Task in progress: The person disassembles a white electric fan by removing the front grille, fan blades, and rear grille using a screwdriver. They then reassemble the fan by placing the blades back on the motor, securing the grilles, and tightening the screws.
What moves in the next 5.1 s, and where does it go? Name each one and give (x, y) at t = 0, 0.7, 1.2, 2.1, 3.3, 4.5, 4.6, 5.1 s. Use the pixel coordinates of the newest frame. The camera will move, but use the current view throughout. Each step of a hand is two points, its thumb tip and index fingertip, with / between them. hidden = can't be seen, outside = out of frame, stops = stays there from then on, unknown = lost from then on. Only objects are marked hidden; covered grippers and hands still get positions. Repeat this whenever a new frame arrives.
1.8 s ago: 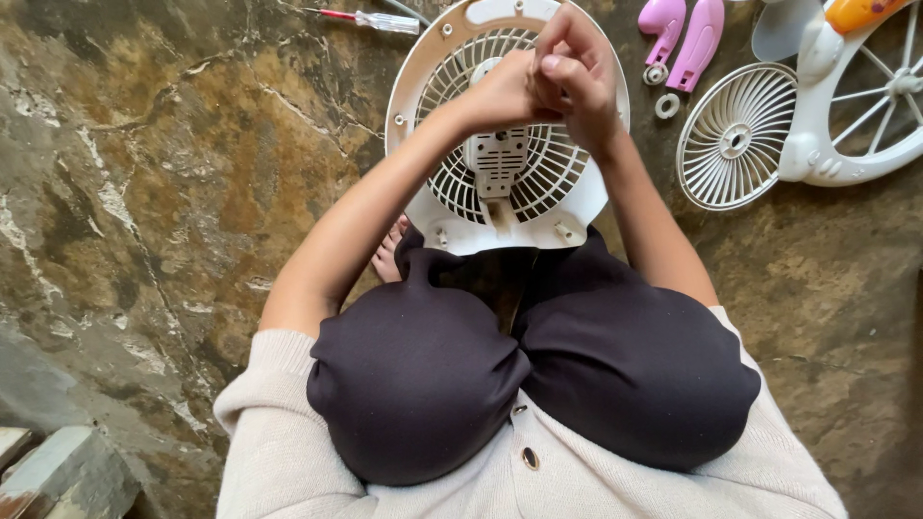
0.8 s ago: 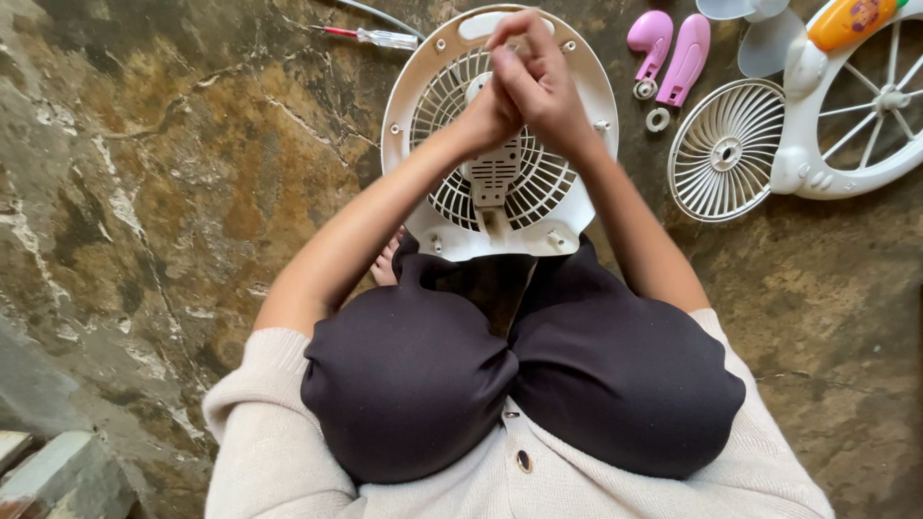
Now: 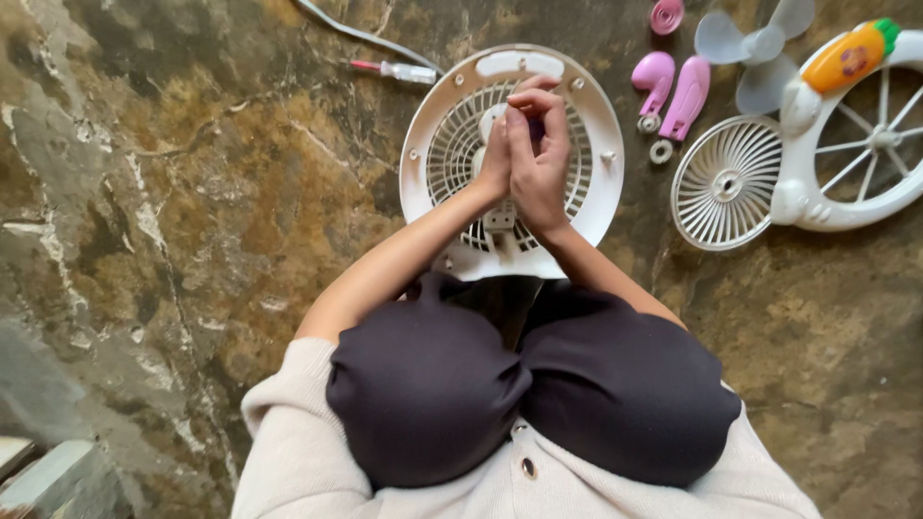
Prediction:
purple-handled screwdriver with red collar: (535, 133) (550, 103) hidden hidden (578, 58) stops
clear tester screwdriver with red shaft: (392, 69) (392, 69) (392, 69) (392, 69) (483, 52) (553, 138) (554, 141) (534, 143)
left hand: (545, 121)/(547, 97) (544, 125)/(550, 85) (518, 138)/(515, 113) (490, 128)/(494, 105) (489, 83)/(486, 42) (512, 211)/(495, 138) stops
right hand: (506, 113)/(504, 106) (536, 86)/(536, 79) (502, 86)/(500, 72) (525, 130)/(515, 114) (618, 45)/(606, 31) (567, 146)/(567, 136) (568, 148)/(566, 138) (545, 142)/(557, 153)

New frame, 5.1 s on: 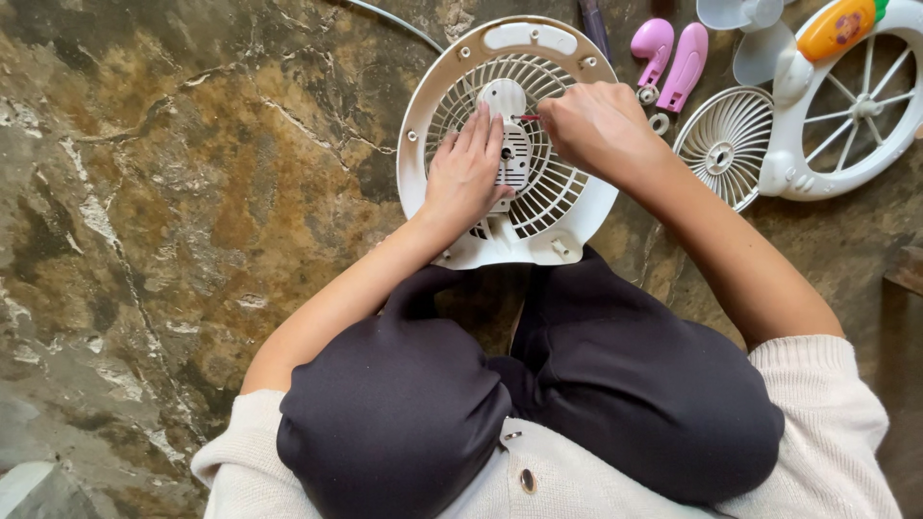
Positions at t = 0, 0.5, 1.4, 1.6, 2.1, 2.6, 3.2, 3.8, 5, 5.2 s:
clear tester screwdriver with red shaft: (537, 118) (525, 120) (503, 123) (510, 123) (523, 124) (514, 122) hidden hidden hidden hidden
white fan rear grille with motor: (511, 141) (511, 141) (498, 149) (495, 150) (495, 146) (492, 146) stops
left hand: (509, 194)/(494, 115) (487, 179)/(490, 103) (525, 180)/(462, 96) (520, 185)/(466, 98) (518, 187)/(465, 94) (516, 189)/(461, 94) (509, 154)/(503, 124) (490, 120)/(493, 116) (491, 142)/(480, 130) (500, 140)/(491, 129)
right hand: (549, 117)/(561, 128) (557, 138)/(551, 127) (548, 125)/(548, 117) (531, 125)/(528, 115) (568, 75)/(554, 93) (555, 101)/(548, 121) (490, 119)/(508, 131) (527, 101)/(522, 120) (482, 133)/(497, 151) (498, 126)/(516, 143)

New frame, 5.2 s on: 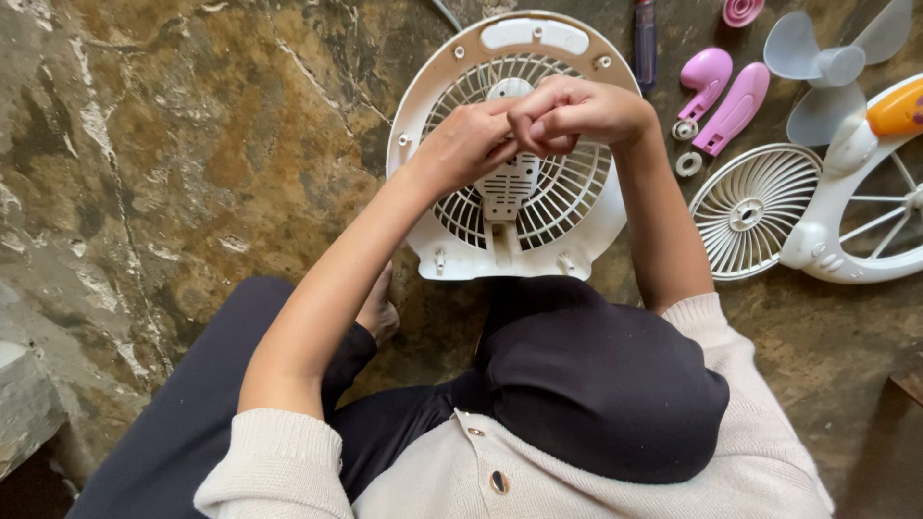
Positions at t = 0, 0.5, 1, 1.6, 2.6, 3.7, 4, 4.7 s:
clear tester screwdriver with red shaft: hidden hidden hidden hidden hidden (539, 107) (533, 116) (581, 134)
white fan rear grille with motor: (516, 144) (516, 144) (516, 144) (525, 139) (524, 132) (538, 135) (528, 144) (526, 151)
left hand: (531, 144)/(525, 130) (534, 127)/(520, 122) (543, 123)/(536, 114) (521, 128)/(525, 125) (535, 119)/(533, 84) (547, 194)/(497, 105) (539, 195)/(501, 121) (511, 155)/(521, 118)
right hand: (536, 133)/(549, 155) (547, 117)/(547, 114) (519, 87)/(512, 103) (514, 117)/(534, 136) (526, 74)/(513, 82) (584, 79)/(566, 113) (563, 91)/(582, 136) (611, 87)/(609, 120)

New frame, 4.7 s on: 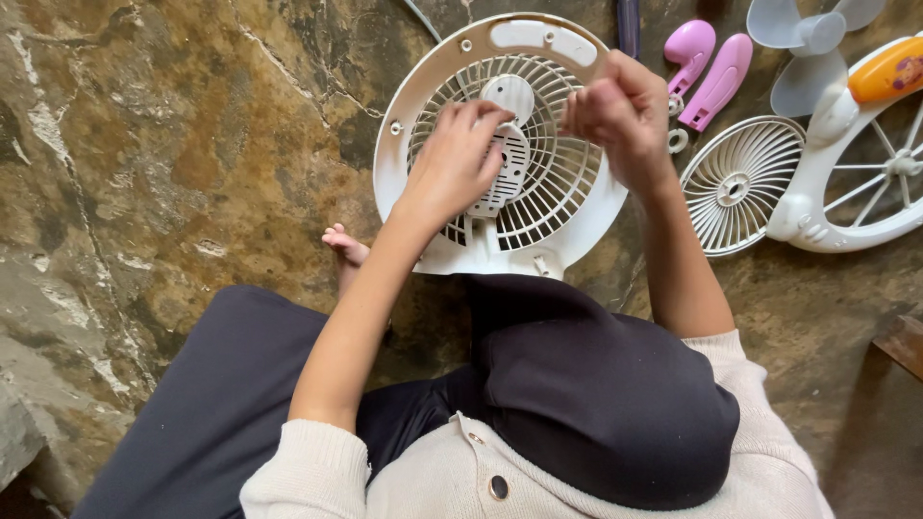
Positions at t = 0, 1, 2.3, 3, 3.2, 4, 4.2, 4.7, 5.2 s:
clear tester screwdriver with red shaft: (565, 127) (609, 82) (580, 109) (590, 100) (600, 111) (535, 80) (531, 80) (515, 84) (502, 88)
left hand: (492, 148)/(501, 109) (508, 187)/(485, 96) (464, 20)/(470, 22) outside outside (524, 150)/(468, 87) (526, 149)/(469, 86) (525, 153)/(470, 88) (514, 117)/(501, 48)
right hand: (595, 77)/(593, 112) (531, 95)/(530, 97) (547, 96)/(561, 90) (605, 64)/(610, 34) (627, 71)/(633, 47) (550, 85)/(568, 67) (546, 89)/(561, 74) (526, 96)/(531, 80) (523, 107)/(528, 92)

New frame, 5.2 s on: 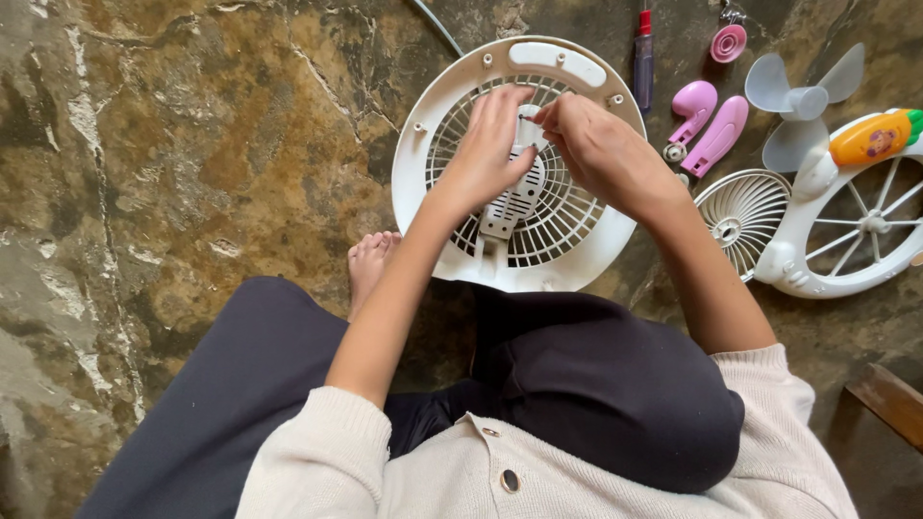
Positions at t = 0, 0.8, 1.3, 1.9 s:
clear tester screwdriver with red shaft: (535, 118) (543, 145) hidden hidden
white fan rear grille with motor: (519, 163) (524, 183) (521, 173) (524, 166)
left hand: (536, 147)/(529, 85) (552, 132)/(542, 144) (503, 166)/(525, 130) (487, 71)/(485, 56)
right hand: (552, 135)/(559, 123) (564, 144)/(561, 151) (531, 132)/(546, 170) (471, 106)/(495, 133)

